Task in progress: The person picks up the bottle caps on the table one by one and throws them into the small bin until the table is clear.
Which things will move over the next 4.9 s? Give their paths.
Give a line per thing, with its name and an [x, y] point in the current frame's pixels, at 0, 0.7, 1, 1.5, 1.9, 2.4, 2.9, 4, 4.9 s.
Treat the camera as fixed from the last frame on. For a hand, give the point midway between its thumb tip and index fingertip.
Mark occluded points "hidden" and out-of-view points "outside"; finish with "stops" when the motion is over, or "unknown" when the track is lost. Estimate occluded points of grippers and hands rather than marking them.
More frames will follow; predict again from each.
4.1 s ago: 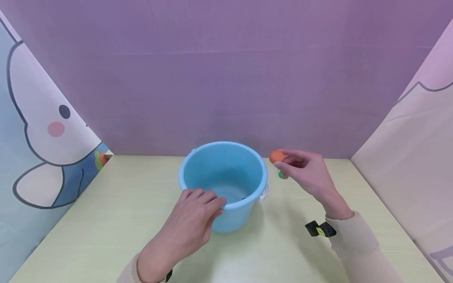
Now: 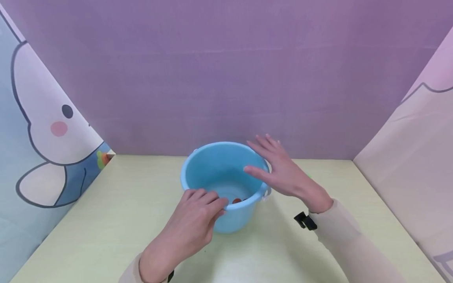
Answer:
right hand: [246, 156] [262, 158] [268, 158] [276, 160] [282, 160] [287, 160] [292, 157] [307, 155] [310, 160]

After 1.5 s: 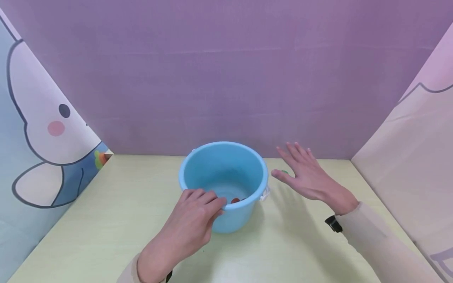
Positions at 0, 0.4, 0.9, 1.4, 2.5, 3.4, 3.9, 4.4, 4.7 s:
right hand: [275, 160] [280, 160] [285, 160] [291, 157] [305, 154] [308, 160] [307, 166] [304, 171] [302, 173]

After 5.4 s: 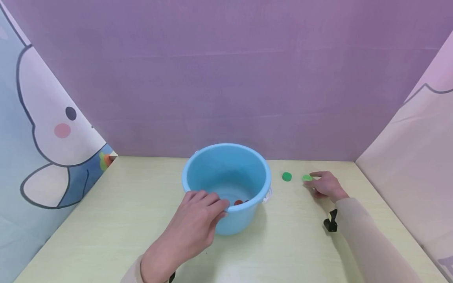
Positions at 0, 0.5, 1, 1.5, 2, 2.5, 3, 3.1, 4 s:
light green bottle cap: [307, 178] [307, 178] [305, 177] [300, 175] [297, 173] [292, 172] [289, 169] [288, 169] [284, 162]
right hand: [307, 180] [307, 180] [305, 178] [300, 176] [297, 175] [291, 173] [288, 171] [287, 170] [282, 165]

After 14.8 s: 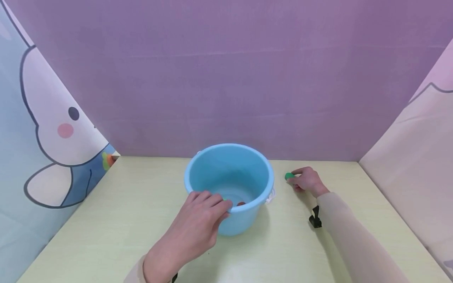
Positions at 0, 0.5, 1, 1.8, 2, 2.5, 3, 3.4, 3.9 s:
dark green bottle cap: [290, 176] [290, 177] [287, 174] [281, 172] [280, 171] [278, 167] [277, 163] [276, 161] hidden
right hand: [289, 177] [290, 177] [286, 174] [280, 173] [279, 172] [278, 167] [277, 164] [275, 163] unknown

